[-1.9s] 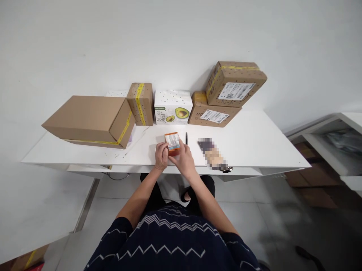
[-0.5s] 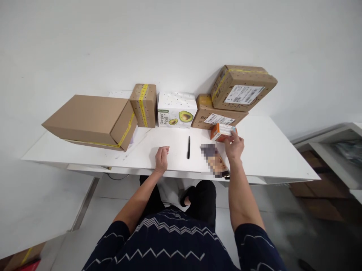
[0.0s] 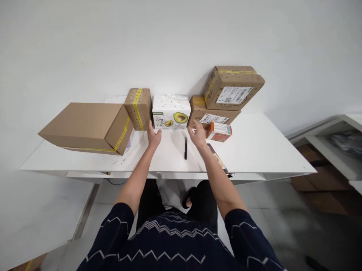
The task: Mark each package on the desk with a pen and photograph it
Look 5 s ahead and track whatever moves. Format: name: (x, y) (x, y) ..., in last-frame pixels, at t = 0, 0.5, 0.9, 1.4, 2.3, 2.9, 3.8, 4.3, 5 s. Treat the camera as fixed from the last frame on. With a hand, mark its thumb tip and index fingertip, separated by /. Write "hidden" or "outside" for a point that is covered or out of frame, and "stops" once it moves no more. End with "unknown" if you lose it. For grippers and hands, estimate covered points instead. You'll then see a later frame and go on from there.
white dotted box with avocado print: (171, 112) (171, 119) (164, 143) (163, 141) (162, 150) (165, 149) (172, 144) (173, 147) (169, 143)
black pen: (186, 148) (186, 148) hidden hidden hidden (193, 153) (203, 148) (218, 148) (206, 129)
left hand: (161, 130)/(152, 121) (160, 133)/(151, 124) (138, 155)/(141, 153) (140, 148)/(142, 144) (137, 166)/(134, 157) (139, 155)/(143, 153) (146, 159)/(150, 156) (144, 162)/(149, 155) (182, 159)/(183, 150)
right hand: (189, 128)/(192, 121) (185, 130)/(188, 122) (192, 156)/(187, 154) (185, 150)/(183, 146) (187, 155)/(188, 149) (191, 157)/(193, 155) (199, 146)/(198, 150) (216, 145)/(218, 134) (196, 127)/(191, 129)

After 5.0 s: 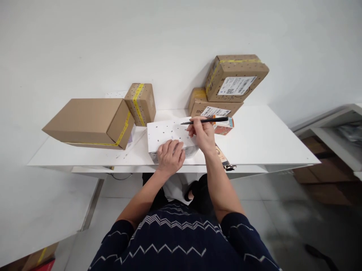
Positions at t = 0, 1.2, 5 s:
white dotted box with avocado print: (170, 136) (169, 136) (156, 137)
black pen: (206, 120) (196, 123) hidden
smartphone in patterned case: (221, 155) (221, 155) (177, 148)
right hand: (196, 119)/(192, 121) (184, 125)/(185, 128) (187, 141)/(167, 141)

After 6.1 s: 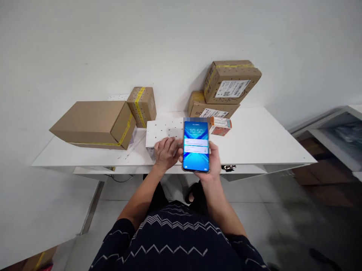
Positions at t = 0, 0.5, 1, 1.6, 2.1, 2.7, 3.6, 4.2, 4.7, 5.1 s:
white dotted box with avocado print: (165, 135) (170, 136) (162, 131) (162, 132) (174, 122) (172, 107) (173, 102) stops
black pen: hidden (192, 148) (192, 148) (200, 137) (200, 129) (181, 116) (157, 144) (122, 122) (161, 137) (180, 172)
smartphone in patterned case: (196, 146) (217, 144) (218, 152) stops
large plain cardboard box with yellow tape: (94, 124) (94, 124) (94, 124) (94, 124) (94, 124) (94, 124) (93, 126) (92, 127) (117, 119) (163, 131)
left hand: (180, 151)/(178, 141) (179, 148)/(179, 140) (165, 145)/(164, 137) (154, 147)/(144, 141) (163, 139)/(155, 131) (161, 129)/(155, 121) unknown
right hand: (206, 140)/(186, 137) (215, 151)/(223, 143) (199, 146)/(205, 141) (191, 145)/(190, 141) (193, 131)/(192, 127) (180, 123)/(179, 117) (159, 144)/(157, 142) (120, 124)/(127, 113) (165, 130)/(170, 120) (173, 159)/(171, 161)

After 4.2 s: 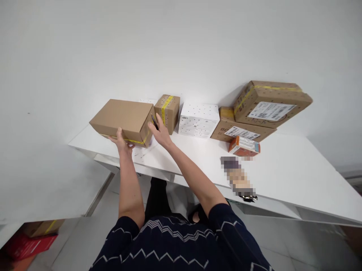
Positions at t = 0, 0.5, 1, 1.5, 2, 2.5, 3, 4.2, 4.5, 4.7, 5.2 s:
black pen: (155, 123) (196, 145) (203, 184) (249, 168) (241, 162) hidden hidden (241, 151) (239, 152) (234, 161) (241, 152)
large plain cardboard box with yellow tape: (123, 122) (147, 119) (186, 138) (201, 139) (192, 145) (200, 152) (192, 152) (193, 146) (193, 146) (193, 146) (192, 149)
left hand: (120, 129)/(111, 132) (145, 144)/(120, 128) (183, 161)/(183, 128) (189, 159)/(198, 143) unknown
right hand: (148, 124)/(155, 114) (189, 138)/(194, 129) (190, 169)/(186, 170) (243, 154)/(237, 152) (222, 155)/(225, 164) (224, 158)/(223, 160) unknown

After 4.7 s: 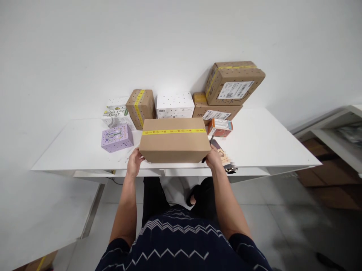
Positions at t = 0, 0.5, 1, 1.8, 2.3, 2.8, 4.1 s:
black pen: (209, 148) (213, 138) (218, 149) (215, 131) (199, 130) (197, 131) hidden
left hand: (138, 151)/(143, 147) (134, 149)/(142, 148) (137, 151)/(136, 148) (184, 159)/(190, 151) (183, 158)/(188, 151) (184, 158)/(189, 151) (186, 156)/(189, 151)
right hand: (201, 142)/(202, 143) (204, 139)/(203, 140) (213, 140)/(210, 141) (208, 127)/(196, 131) (187, 131)/(186, 137) (185, 132)/(184, 139) (202, 154)/(200, 152)

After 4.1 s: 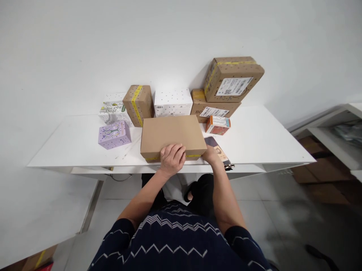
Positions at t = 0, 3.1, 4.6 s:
smartphone in patterned case: (218, 151) (196, 153) (211, 150)
left hand: (183, 153)/(186, 148) (184, 157)/(185, 148) (137, 148)/(141, 141)
right hand: (199, 151)/(197, 149) (210, 146)/(190, 144) (193, 155)/(196, 152)

